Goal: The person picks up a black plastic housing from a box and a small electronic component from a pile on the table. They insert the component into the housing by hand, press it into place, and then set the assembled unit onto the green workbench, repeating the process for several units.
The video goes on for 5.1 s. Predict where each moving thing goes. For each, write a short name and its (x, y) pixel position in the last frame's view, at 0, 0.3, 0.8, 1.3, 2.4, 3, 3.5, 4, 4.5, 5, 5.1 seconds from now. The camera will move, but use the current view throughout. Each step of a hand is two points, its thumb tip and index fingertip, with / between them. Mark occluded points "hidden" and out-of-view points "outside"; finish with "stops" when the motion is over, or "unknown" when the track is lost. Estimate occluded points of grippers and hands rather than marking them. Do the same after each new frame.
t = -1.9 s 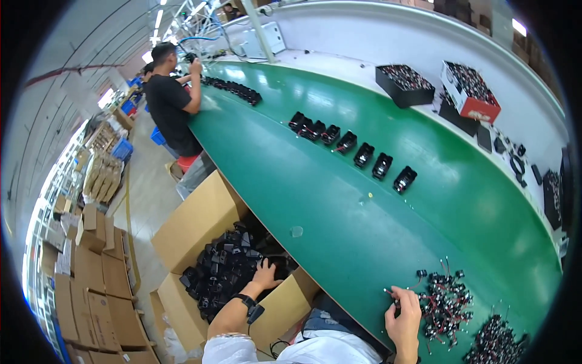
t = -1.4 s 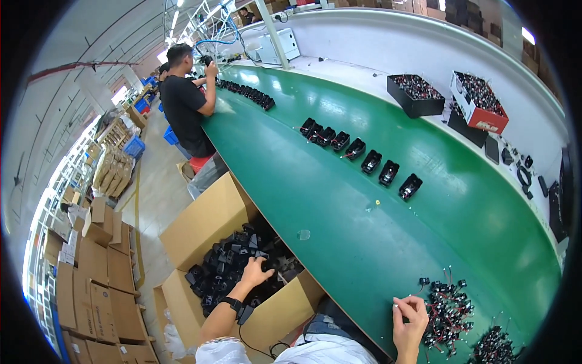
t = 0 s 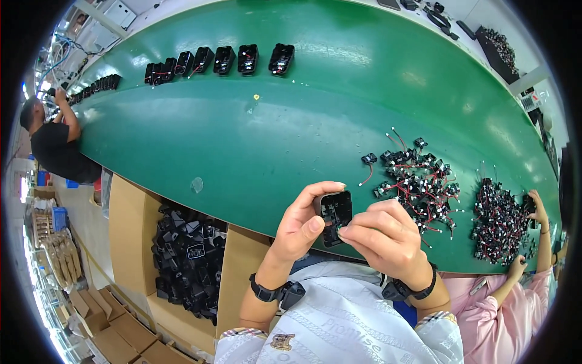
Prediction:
black plastic housing: (334, 218) (341, 215) (342, 214) (322, 210) (336, 219) (344, 211) (308, 125) (291, 65) (304, 66) stops
black plastic housing: hidden hidden hidden hidden hidden hidden hidden hidden hidden (289, 233) (333, 217)
small component with red wire: (340, 233) (351, 232) (338, 223) (330, 221) (340, 234) (340, 223) hidden hidden hidden hidden hidden
small component with red wire: (368, 159) (368, 159) (368, 159) (368, 159) (368, 159) (368, 159) hidden hidden hidden (368, 220) (365, 230)
left hand: (318, 221)/(336, 185) (328, 223)/(334, 181) (328, 220)/(335, 177) (313, 206)/(332, 169) (338, 224)/(350, 189) (329, 212)/(346, 183) (239, 204)/(234, 172) (236, 236)/(227, 214) (211, 215)/(212, 210) (265, 235)/(276, 199) (322, 218)/(325, 184)
right hand: (345, 237)/(347, 230) (353, 233)/(361, 228) (347, 234)/(348, 221) (348, 231)/(342, 219) (352, 238)/(350, 229) (353, 229)/(352, 221) (318, 146)/(314, 112) (304, 71)/(307, 55) (379, 170)/(376, 157) (373, 232)/(356, 212) (364, 240)/(354, 216)

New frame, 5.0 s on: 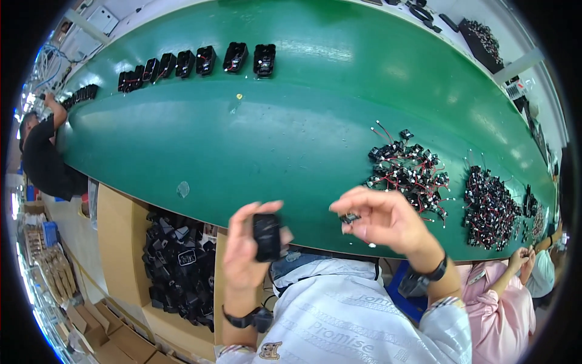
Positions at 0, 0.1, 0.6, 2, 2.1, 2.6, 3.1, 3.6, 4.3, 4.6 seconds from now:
black plastic housing: (266, 237) (312, 216) (328, 210) (338, 216) (338, 215) (340, 213) (319, 215) (334, 214) (334, 187) (315, 61)
small component with red wire: (348, 218) (347, 228) (346, 222) (344, 220) (342, 222) (352, 219) (342, 237) (343, 228) (331, 199) hidden
left hand: (242, 241)/(251, 202) (299, 219)/(302, 183) (318, 215)/(319, 180) (335, 223)/(341, 190) (336, 220)/(343, 188) (327, 213)/(334, 178) (319, 235)/(327, 193) (311, 232)/(336, 209) (273, 205)/(292, 195) (200, 228)/(187, 216)
right hand: (354, 231)/(335, 210) (346, 239)/(333, 214) (349, 227)/(350, 218) (346, 224)/(349, 214) (345, 228)/(345, 217) (352, 222)/(358, 214) (343, 242)/(349, 234) (343, 231)/(351, 223) (336, 209)/(339, 182) (321, 74)/(322, 57)

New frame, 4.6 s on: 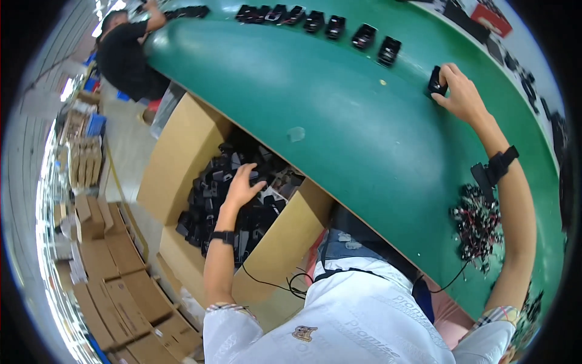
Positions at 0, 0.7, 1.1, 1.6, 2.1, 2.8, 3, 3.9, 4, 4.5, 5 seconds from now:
black plastic housing: (437, 82) (419, 54) (429, 56) stops
black plastic housing: hidden (262, 158) (296, 238) (425, 229) (424, 221) (445, 219) (449, 218) (446, 211) (445, 210) (440, 207) (433, 205)
small component with red wire: hidden hidden hidden hidden hidden (485, 213) (471, 220) (445, 225) (445, 224) (444, 215) (437, 215)
left hand: (260, 181)/(252, 164) (268, 169)/(256, 148) (288, 258)/(311, 219) (398, 273)/(416, 225) (415, 214)/(419, 208) (433, 206)/(438, 207) (436, 203)/(443, 204) (440, 217)/(439, 196) (440, 216)/(439, 196) (437, 222)/(432, 192) (433, 224)/(427, 189)
right hand: (438, 95)/(445, 82) (418, 64)/(428, 60) (428, 78)/(433, 58) (405, 251)/(430, 218) (475, 199)/(484, 192) (481, 217)/(486, 209) (465, 229)/(478, 222) (445, 233)/(453, 219) (446, 231)/(453, 216) (445, 225)/(451, 221) (436, 226)/(443, 221)

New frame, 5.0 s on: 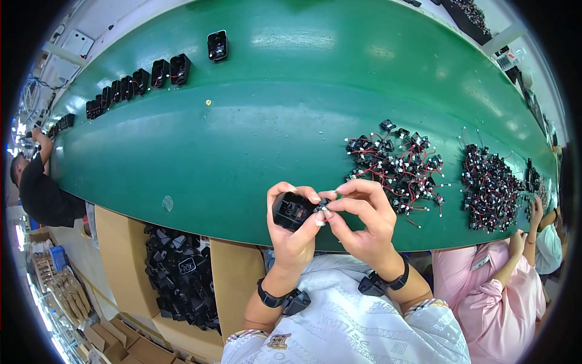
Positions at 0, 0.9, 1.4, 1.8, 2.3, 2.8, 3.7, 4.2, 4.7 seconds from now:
black plastic housing: (295, 211) (320, 207) (316, 203) (340, 47) (328, 44) stops
black plastic housing: hidden hidden hidden hidden hidden (181, 239) (338, 215) (331, 213) (336, 215)
small component with red wire: (323, 206) (317, 227) (315, 210) hidden hidden hidden hidden hidden hidden
small component with red wire: hidden hidden hidden hidden (390, 126) (403, 103) (375, 197) (359, 205) (355, 201)
left hand: (322, 218)/(292, 188) (294, 190)/(319, 184) (283, 190)/(311, 167) (173, 238)/(170, 234) (204, 236)/(197, 218) (177, 241)/(177, 236) (346, 224)/(333, 194) (348, 225)/(327, 184) (355, 236)/(332, 176)
right hand: (333, 213)/(335, 206) (328, 227)/(324, 220) (331, 228)/(325, 203) (337, 63)/(329, 29) (405, 126)/(395, 112) (404, 108)/(392, 98) (375, 206)/(383, 196) (360, 217)/(370, 190) (359, 211)/(360, 201)

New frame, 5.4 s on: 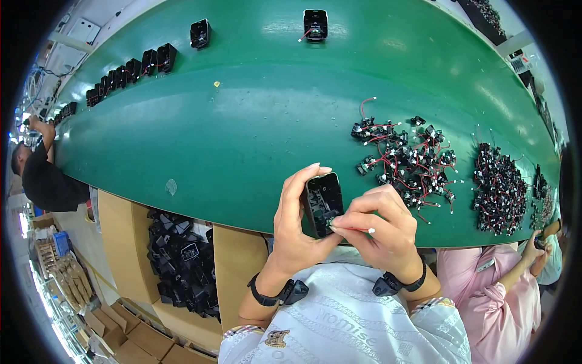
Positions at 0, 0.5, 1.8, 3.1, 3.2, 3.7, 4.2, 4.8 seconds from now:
black plastic housing: (316, 25) (316, 25) (316, 25) (316, 38) stops
black plastic housing: (324, 205) (329, 210) (346, 30) hidden hidden (343, 40) stops
black plastic housing: hidden hidden hidden (199, 237) (194, 237) (226, 218) (302, 172) (302, 172)
small component with red wire: hidden hidden hidden hidden hidden hidden (383, 171) (348, 194)
left hand: (349, 224)/(315, 165) (350, 230)/(325, 170) (179, 223)/(163, 213) (204, 239)/(196, 232) (200, 236)/(193, 233) (286, 193)/(279, 182) (355, 198)/(345, 167) (342, 194)/(348, 182)
right hand: (335, 227)/(340, 221) (328, 229)/(331, 217) (346, 49)/(349, 19) (323, 58)/(310, 23) (325, 57)/(312, 22) (390, 176)/(383, 159) (389, 179)/(391, 160) (377, 199)/(378, 177)

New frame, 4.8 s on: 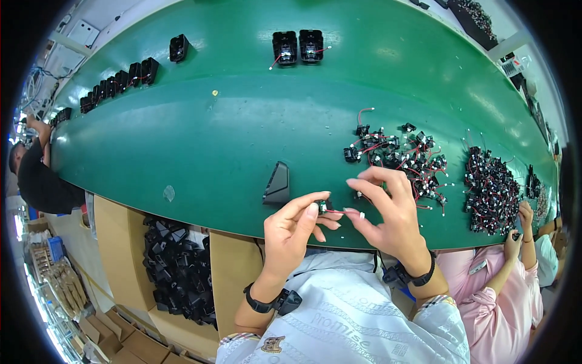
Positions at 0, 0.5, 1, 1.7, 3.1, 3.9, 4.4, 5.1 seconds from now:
black plastic housing: (277, 185) (277, 185) (277, 185) (299, 188) (329, 228) (339, 205) (334, 207) (335, 209)
small component with red wire: (324, 207) (332, 216) (338, 221) (340, 216) (329, 208) (343, 219) (337, 224) (333, 222)
left hand: (317, 206)/(324, 194) (324, 218)/(324, 202) (330, 222)/(337, 203) (314, 204)/(303, 196) (351, 224)/(324, 210) (313, 207)/(324, 178) (321, 211)/(320, 181) (319, 207)/(316, 177)
right hand: (356, 210)/(354, 188) (343, 217)/(343, 212) (346, 219)/(346, 209) (344, 217)/(345, 211) (335, 213)/(338, 208) (349, 223)/(349, 216) (344, 229)/(343, 221) (338, 236)/(335, 211)

